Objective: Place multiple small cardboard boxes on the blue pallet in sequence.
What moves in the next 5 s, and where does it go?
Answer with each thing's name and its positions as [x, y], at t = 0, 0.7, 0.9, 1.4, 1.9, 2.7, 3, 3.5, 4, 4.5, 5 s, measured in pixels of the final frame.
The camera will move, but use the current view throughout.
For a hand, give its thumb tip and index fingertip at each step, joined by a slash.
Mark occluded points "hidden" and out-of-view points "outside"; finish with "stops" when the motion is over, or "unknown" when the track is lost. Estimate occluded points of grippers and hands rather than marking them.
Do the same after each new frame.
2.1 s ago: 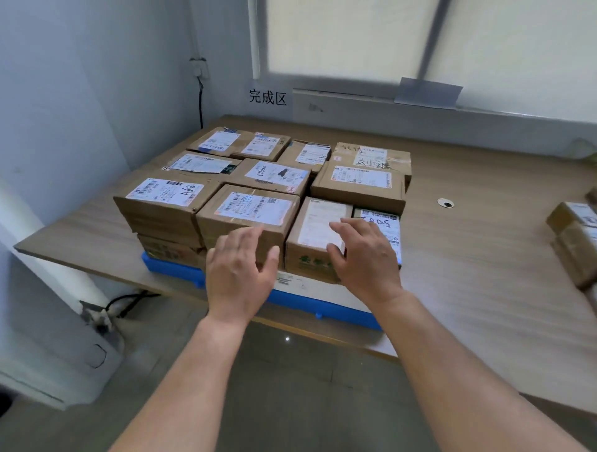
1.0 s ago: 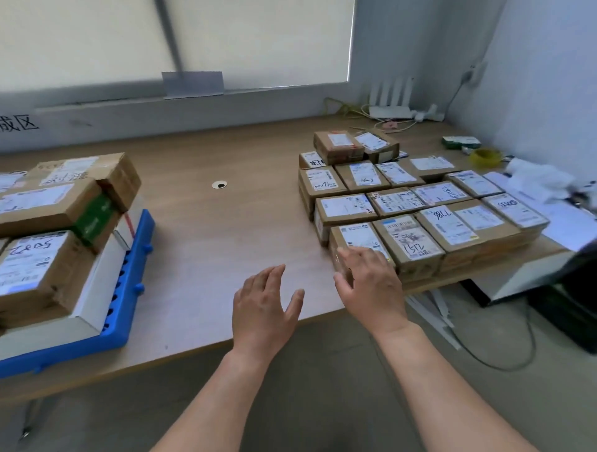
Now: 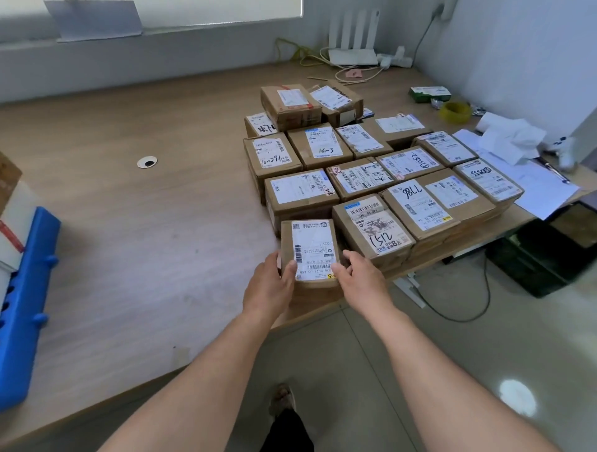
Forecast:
small cardboard box with white barcode label and yellow corner mark: [312, 255] [297, 265] [278, 262] [154, 239] outside outside outside outside outside outside outside
left hand: [294, 261]/[278, 250] [276, 300]/[261, 255] [254, 301]/[237, 252] [70, 295]/[27, 232] outside outside outside outside outside outside outside
right hand: [334, 261]/[344, 248] [315, 297]/[327, 260] [293, 298]/[310, 251] [176, 289]/[200, 220] outside outside outside outside outside outside outside

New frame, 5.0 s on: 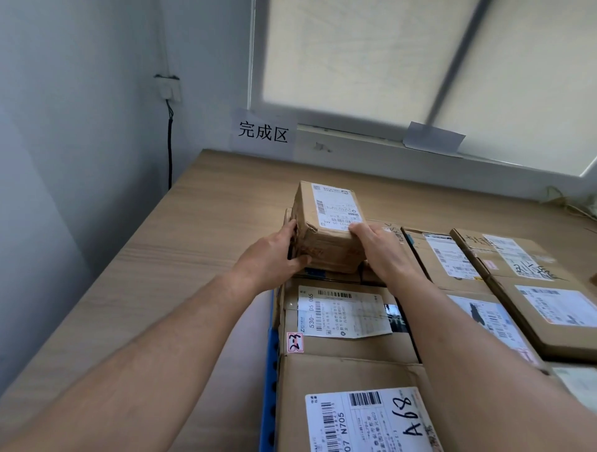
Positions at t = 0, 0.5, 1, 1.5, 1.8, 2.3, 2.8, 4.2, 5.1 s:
left hand: [308, 256]/[296, 215] [361, 218]/[322, 178] [567, 301]/[524, 267] outside outside outside outside outside outside
right hand: [350, 220]/[346, 232] [404, 229]/[409, 215] outside outside outside outside outside outside outside

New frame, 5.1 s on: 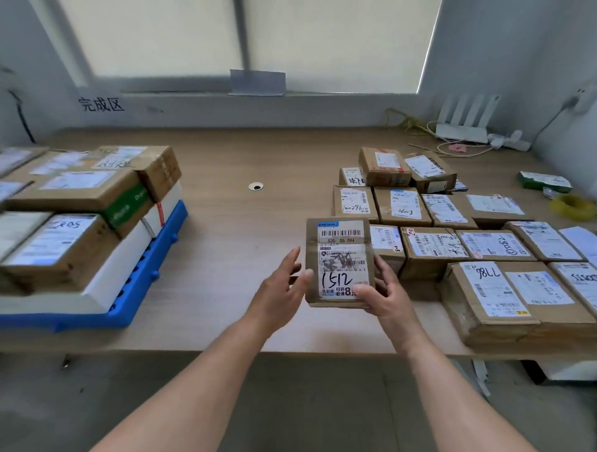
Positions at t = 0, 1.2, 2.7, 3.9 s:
small cardboard box marked 1512: [340, 262] [45, 169] outside outside
left hand: [309, 268]/[299, 242] outside outside outside
right hand: [350, 289]/[366, 251] [46, 186]/[59, 152] outside outside

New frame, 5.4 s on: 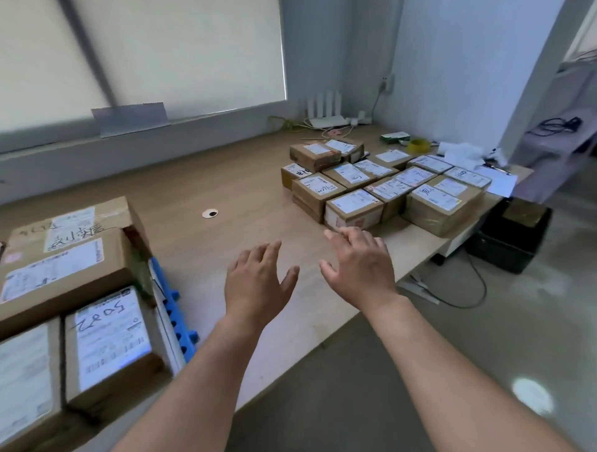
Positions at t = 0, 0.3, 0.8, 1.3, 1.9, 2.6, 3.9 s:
small cardboard box marked 7786: [435, 205] [435, 205] [435, 205] [435, 205] [435, 205] [426, 213] [365, 178]
left hand: [295, 262]/[276, 236] [352, 244]/[335, 222] [396, 196]/[382, 182] [415, 196]/[399, 186] [442, 204]/[420, 203] [438, 220]/[416, 209] [365, 196]/[335, 179]
right hand: [326, 270]/[332, 241] [376, 262]/[383, 236] [412, 195]/[419, 181] [434, 192]/[439, 182] [455, 199]/[453, 193] [449, 212]/[440, 203] [401, 190]/[387, 162]

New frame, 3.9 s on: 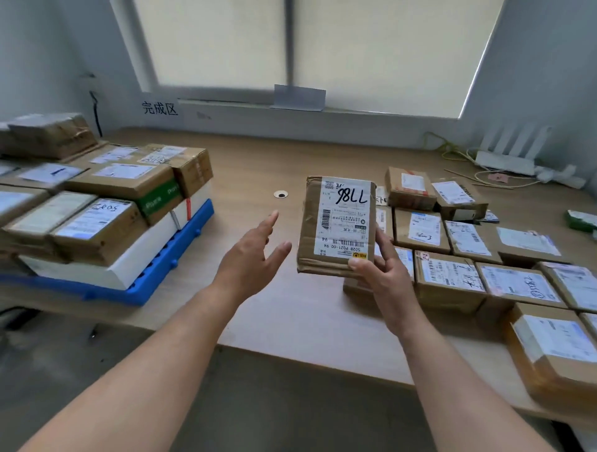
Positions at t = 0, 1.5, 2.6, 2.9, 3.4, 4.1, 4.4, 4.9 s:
small cardboard box marked 7786: [338, 226] [99, 142] [122, 143] [124, 150] [129, 150] [121, 145] stops
left hand: [289, 239]/[275, 205] [12, 158]/outside [36, 122]/[43, 112] [37, 123]/[47, 120] [40, 123]/[49, 121] [75, 114]/[84, 101] [105, 138]/[117, 126] [178, 204]/[192, 185]
right hand: [349, 262]/[366, 221] [65, 149]/[85, 126] [75, 127]/[99, 124] [79, 133]/[95, 136] [78, 131]/[105, 129] [107, 129]/[115, 115] [131, 148]/[143, 130] [201, 213]/[222, 195]

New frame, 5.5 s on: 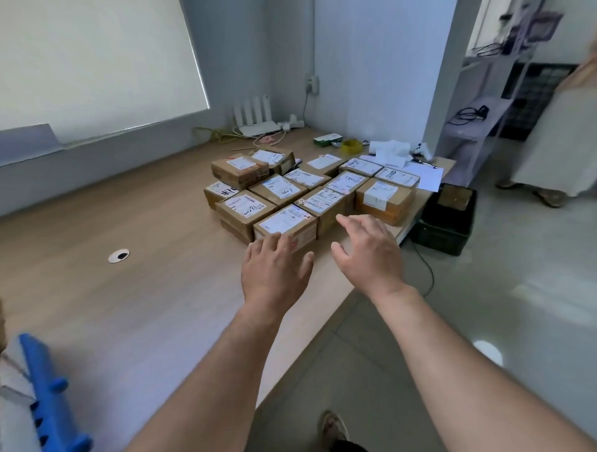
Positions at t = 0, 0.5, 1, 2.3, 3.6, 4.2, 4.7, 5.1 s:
small cardboard box with white and blue wraparound label: [384, 200] [384, 200] [384, 200] [384, 199] [262, 229] [88, 305] outside outside
left hand: [311, 248]/[290, 227] [365, 191]/[348, 180] [370, 189]/[353, 180] [394, 212]/[369, 197] [256, 283]/[201, 274] [51, 415]/outside outside outside
right hand: [336, 243]/[341, 216] [383, 192]/[387, 176] [391, 183]/[395, 171] [407, 201]/[390, 190] [302, 236]/[274, 204] [154, 306]/[113, 261] outside outside

